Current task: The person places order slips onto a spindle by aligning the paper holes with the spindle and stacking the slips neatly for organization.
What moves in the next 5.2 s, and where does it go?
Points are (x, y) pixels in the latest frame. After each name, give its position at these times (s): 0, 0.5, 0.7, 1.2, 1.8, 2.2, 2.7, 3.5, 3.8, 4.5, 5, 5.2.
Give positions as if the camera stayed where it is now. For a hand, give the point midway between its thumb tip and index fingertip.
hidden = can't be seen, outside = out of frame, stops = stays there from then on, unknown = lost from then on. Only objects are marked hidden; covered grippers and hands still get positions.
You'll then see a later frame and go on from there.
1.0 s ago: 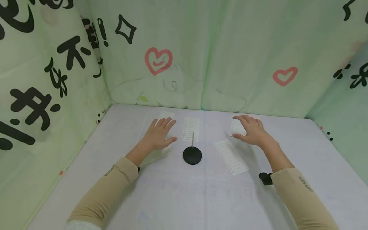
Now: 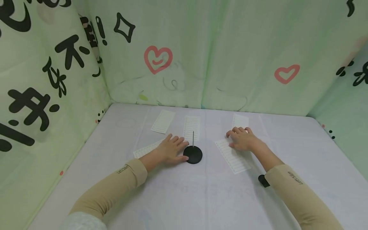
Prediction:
white lined order slip: (232, 156) (232, 156) (232, 156) (233, 156) (233, 157) (232, 157) (232, 156) (231, 150) (227, 149) (212, 155) (210, 156) (208, 153)
right hand: (232, 140) (232, 141) (232, 142) (232, 142) (232, 141) (233, 141) (233, 140) (234, 134) (231, 131) (216, 137) (214, 139) (215, 141)

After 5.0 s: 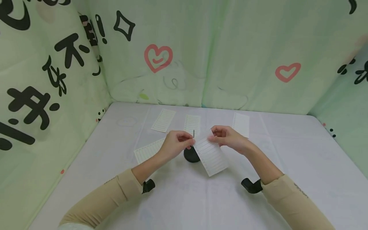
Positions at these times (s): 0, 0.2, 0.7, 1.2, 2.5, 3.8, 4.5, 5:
white lined order slip: (210, 155) (208, 152) (208, 141) (210, 145) (211, 145) (211, 155) (208, 161) (208, 164)
left hand: (199, 140) (199, 137) (196, 128) (197, 129) (198, 131) (199, 140) (196, 148) (195, 151)
right hand: (214, 138) (215, 140) (222, 145) (223, 148) (221, 149) (222, 159) (222, 164) (221, 166)

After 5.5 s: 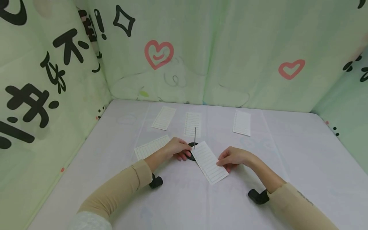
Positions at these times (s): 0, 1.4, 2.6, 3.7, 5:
right hand: (222, 164) (249, 116) (249, 119) (248, 119) (250, 114)

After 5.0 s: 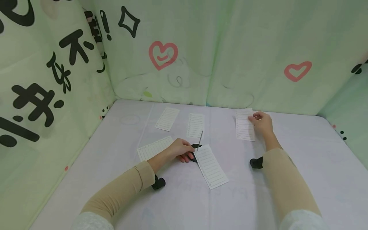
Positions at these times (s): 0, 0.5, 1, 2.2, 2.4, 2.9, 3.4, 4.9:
white lined order slip: (245, 125) (244, 123) (245, 120) (222, 135) (221, 138) (220, 141) (219, 141) (217, 146)
right hand: (254, 116) (254, 116) (256, 113) (228, 123) (226, 125) (226, 128) (229, 136) (230, 151)

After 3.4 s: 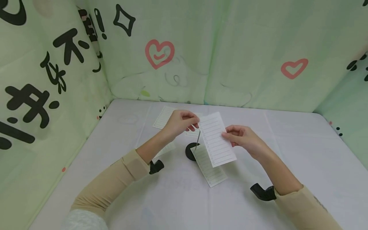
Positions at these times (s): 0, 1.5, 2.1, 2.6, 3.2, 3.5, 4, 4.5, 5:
white lined order slip: (217, 139) (214, 144) (214, 145) (215, 145) (213, 144) (212, 147) (211, 157) (210, 161) (209, 163)
left hand: (204, 120) (201, 127) (202, 128) (203, 128) (202, 129) (200, 132) (198, 142) (197, 147) (196, 148)
right hand: (226, 134) (227, 149) (227, 150) (226, 150) (223, 150) (224, 152) (225, 161) (224, 166) (223, 167)

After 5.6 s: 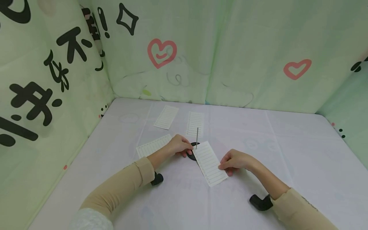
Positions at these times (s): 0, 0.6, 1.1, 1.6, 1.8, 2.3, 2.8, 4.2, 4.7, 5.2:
white lined order slip: (195, 124) (195, 124) (195, 124) (195, 124) (195, 124) (195, 124) (194, 123) (193, 123) (191, 121) (196, 115)
right hand: (225, 168) (225, 167) (225, 145) (212, 118) (209, 115) (205, 114) (205, 115) (202, 115) (206, 113) (216, 108)

